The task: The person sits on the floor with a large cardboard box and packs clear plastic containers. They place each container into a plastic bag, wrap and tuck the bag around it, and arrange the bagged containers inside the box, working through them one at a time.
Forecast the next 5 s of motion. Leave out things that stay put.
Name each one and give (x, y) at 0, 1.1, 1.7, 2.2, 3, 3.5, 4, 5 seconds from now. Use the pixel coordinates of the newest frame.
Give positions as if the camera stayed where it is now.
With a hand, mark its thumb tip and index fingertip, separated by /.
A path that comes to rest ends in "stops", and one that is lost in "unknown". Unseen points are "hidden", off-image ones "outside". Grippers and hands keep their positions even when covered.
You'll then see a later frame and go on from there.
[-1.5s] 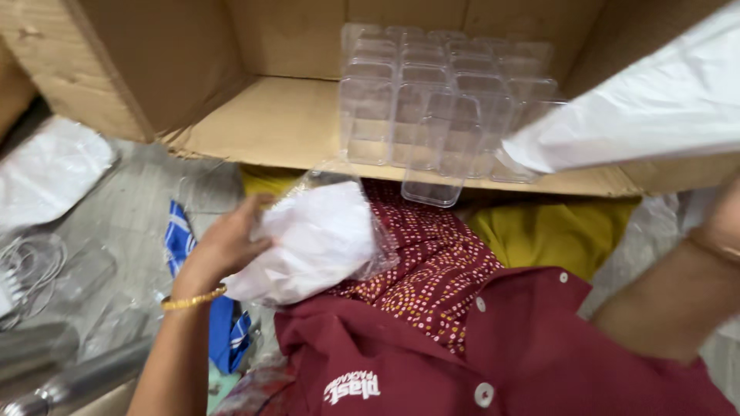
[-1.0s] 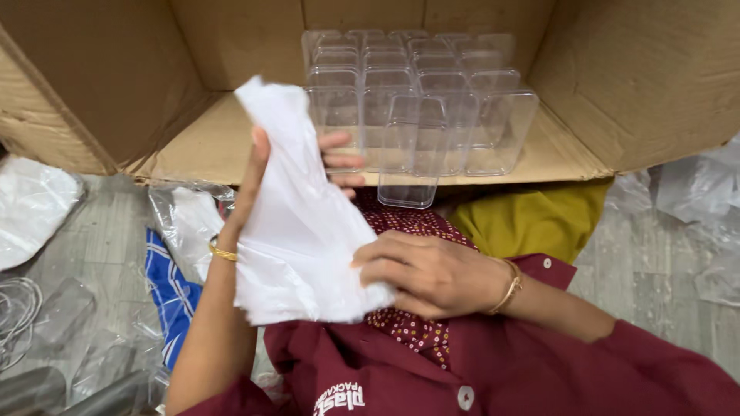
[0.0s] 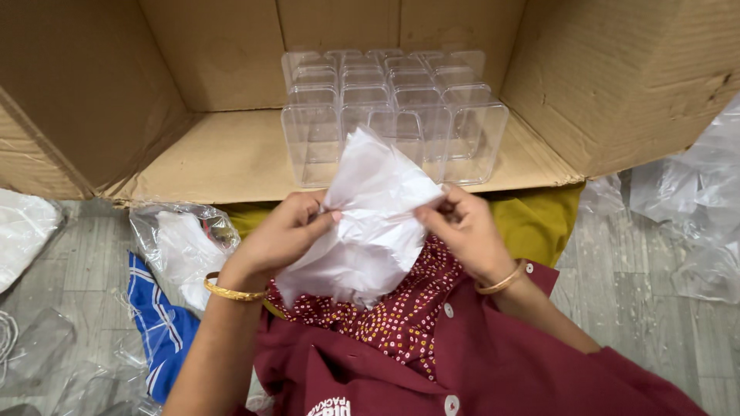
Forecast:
bundle of thin plastic bags: (368, 220) (386, 207) (392, 196) (381, 210) (361, 236) (318, 221) (437, 205) (443, 218)
clear plastic container: (397, 136) (397, 136) (397, 136) (397, 136) (412, 197) (403, 216) (551, 233) hidden
thin clear plastic bag: hidden hidden hidden hidden (425, 261) (400, 261) (559, 216) hidden
left hand: (342, 220)/(340, 229) (369, 180)/(373, 165) (389, 160)/(388, 159) (359, 166)/(355, 180) (373, 172)/(382, 166) (374, 186)/(377, 179) (438, 145)/(448, 142) (455, 166)/(462, 160)
right hand: (421, 214)/(420, 204) (413, 193)/(413, 184) (429, 171)/(423, 164) (460, 185)/(448, 198) (444, 169)/(440, 159) (425, 180)/(421, 178) (642, 192)/(617, 185) (488, 169)/(481, 165)

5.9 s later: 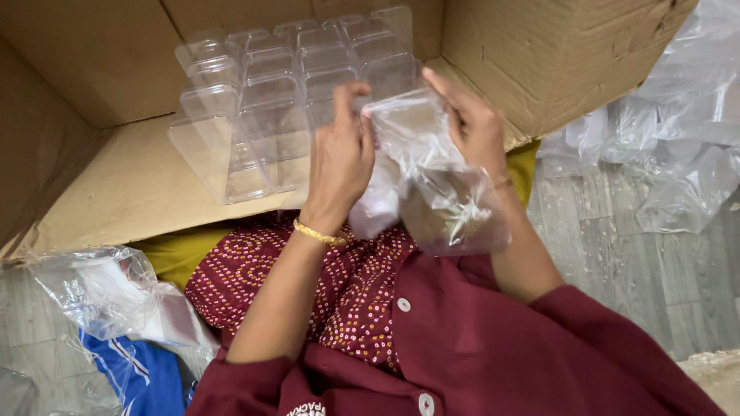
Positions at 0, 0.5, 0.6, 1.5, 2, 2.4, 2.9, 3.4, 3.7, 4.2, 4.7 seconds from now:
bundle of thin plastic bags: (376, 202) (390, 237) (388, 239) (418, 205) (400, 211) (332, 205) (347, 217) (362, 228) (365, 231) (396, 206) (397, 207)
clear plastic container: (410, 139) (436, 196) (442, 192) (620, 202) (620, 202) (620, 202) (620, 202) (620, 202) (620, 202) hidden hidden
clear plastic container: (327, 121) (327, 121) (327, 121) (327, 121) (327, 121) (327, 121) (364, 171) (396, 183) (415, 193) (614, 178) (608, 173)
thin clear plastic bag: (439, 185) (459, 206) (457, 207) (625, 205) (625, 205) (625, 205) (625, 205) (625, 205) (625, 205) hidden hidden
thin clear plastic bag: hidden hidden hidden hidden hidden (360, 207) (367, 202) (407, 206) (425, 229) (622, 181) (614, 174)
left hand: (369, 112)/(365, 79) (398, 153)/(400, 151) (404, 147)/(403, 152) (398, 123)/(421, 142) (407, 153)/(413, 162) (322, 132)/(312, 145) (322, 142)/(328, 118) (352, 156)/(357, 149) (384, 149)/(379, 162) (399, 135)/(405, 125) (383, 139)/(407, 137)
right hand: (450, 106)/(434, 75) (456, 159)/(458, 145) (467, 148)/(460, 148) (507, 185)/(504, 181) (438, 160)/(432, 159) (419, 124)/(411, 121) (412, 130)/(402, 106) (424, 165)/(422, 152) (445, 146)/(424, 154) (683, 202)/(675, 200) (443, 179)/(459, 140)

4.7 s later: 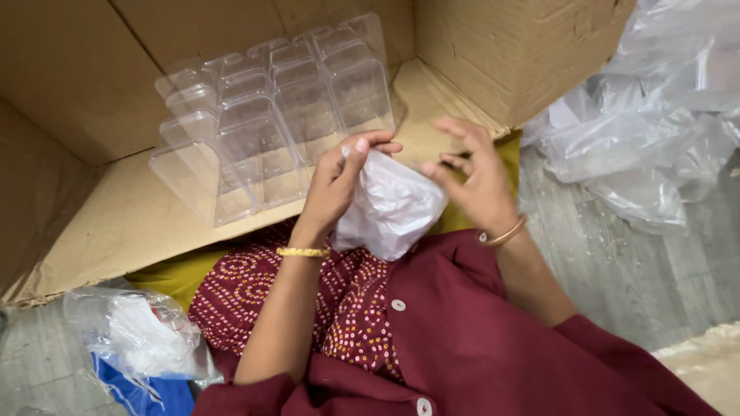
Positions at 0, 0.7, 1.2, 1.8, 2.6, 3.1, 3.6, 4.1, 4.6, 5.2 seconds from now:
bundle of thin plastic bags: (387, 206) (367, 214) (262, 204) (332, 251) (365, 206) (383, 197) (368, 202) (360, 203) (325, 229) (245, 227)
clear plastic container: (264, 162) (264, 162) (259, 151) (347, 197) (519, 197) (542, 180) (576, 156) stops
clear plastic container: (202, 183) (202, 183) (202, 183) (202, 183) (202, 183) (202, 183) (202, 183) (202, 183) (202, 183) (220, 197)
thin clear plastic bag: hidden (354, 168) (250, 170) (333, 232) (520, 174) (542, 167) (573, 158) stops
thin clear plastic bag: hidden hidden hidden hidden hidden hidden hidden hidden (316, 208) (257, 204)
left hand: (364, 140)/(389, 135) (341, 147)/(352, 162) (222, 151)/(215, 130) (308, 162)/(321, 161) (346, 127)/(353, 124) (348, 144)/(376, 141) (332, 157)/(360, 156) (347, 163)/(348, 165) (274, 172)/(283, 189) (174, 174)/(171, 167)
right hand: (431, 172)/(443, 132) (397, 140)/(386, 149) (298, 101)/(276, 91) (382, 145)/(378, 140) (573, 125)/(554, 122) (556, 111)/(586, 77) (378, 174)/(375, 163) (375, 166)/(373, 162) (362, 180)/(366, 199) (254, 143)/(218, 116)

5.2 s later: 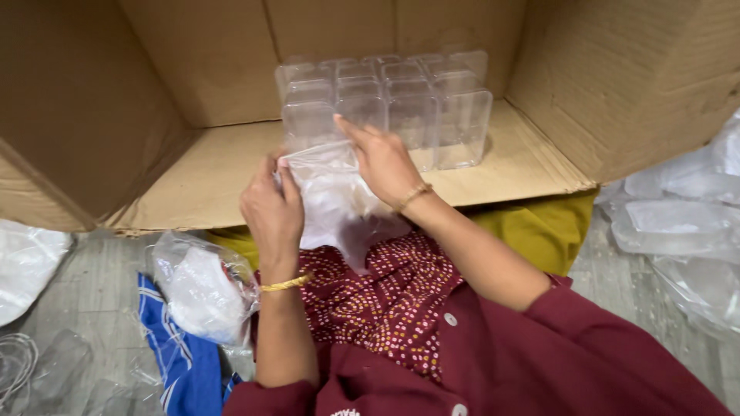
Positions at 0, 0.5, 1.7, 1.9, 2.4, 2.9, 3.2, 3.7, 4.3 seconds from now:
bundle of thin plastic bags: (327, 217) (380, 245) (394, 208) (408, 204) (406, 216) (410, 214) (416, 227) (413, 206) (422, 237)
clear plastic container: (321, 185) (404, 197) (703, 148) outside stops
clear plastic container: (464, 131) (464, 131) (464, 131) (464, 131) (464, 131) (464, 131) (464, 131) (464, 128) (476, 191)
thin clear plastic bag: (345, 199) (406, 217) (691, 153) outside stops
thin clear plastic bag: hidden hidden hidden hidden hidden hidden (427, 192) (470, 161) (465, 232)
left hand: (285, 155)/(281, 148) (363, 166)/(369, 162) (368, 128)/(393, 127) (376, 133)/(408, 138) (377, 154)/(402, 144) (402, 160)/(395, 164) (392, 157)/(400, 169) (427, 130)/(428, 98) (437, 149)/(442, 147)
right hand: (355, 145)/(335, 115) (441, 156)/(435, 148) unknown

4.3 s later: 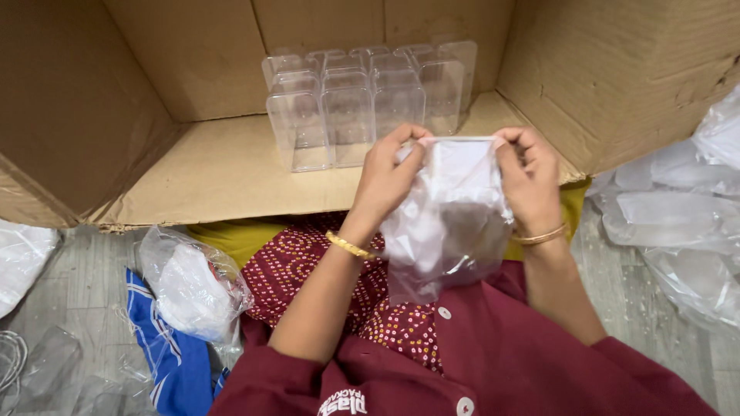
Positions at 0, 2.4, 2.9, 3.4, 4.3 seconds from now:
bundle of thin plastic bags: (410, 231) (370, 207) (368, 189) (364, 192) (363, 196)
left hand: (425, 143)/(430, 141) (350, 118)/(368, 125) (350, 109)/(370, 116) (348, 109)/(364, 117) (329, 117)/(353, 122)

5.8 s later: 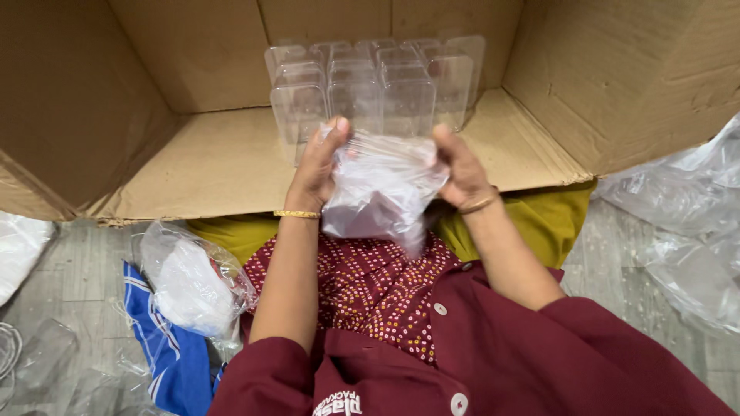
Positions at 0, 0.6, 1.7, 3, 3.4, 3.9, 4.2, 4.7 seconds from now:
bundle of thin plastic bags: (372, 196) (373, 202) (400, 243) (394, 215) (356, 186) (369, 215) (373, 204) (376, 236)
clear plastic container: (408, 110) (412, 143) (509, 228) (638, 226) stops
clear plastic container: (354, 110) (354, 110) (354, 110) (354, 110) (354, 110) (392, 140) (395, 129) (386, 146)
thin clear plastic bag: (393, 171) (415, 173) (518, 206) (643, 228) stops
thin clear plastic bag: hidden hidden hidden (397, 181) (375, 147) (439, 135) (431, 83) (363, 89)
left hand: (348, 125)/(347, 135) (380, 108)/(385, 75) (413, 141)/(417, 136) (361, 140)/(370, 151) (328, 101)/(319, 101) (358, 115)/(365, 111) (361, 105)/(362, 109) (354, 156)/(348, 157)
right hand: (434, 130)/(419, 138) (452, 107)/(439, 81) (590, 166)/(572, 163) (415, 145)/(405, 153) (394, 80)/(386, 75) (426, 110)/(426, 99) (431, 105)/(424, 104) (423, 132)/(420, 141)

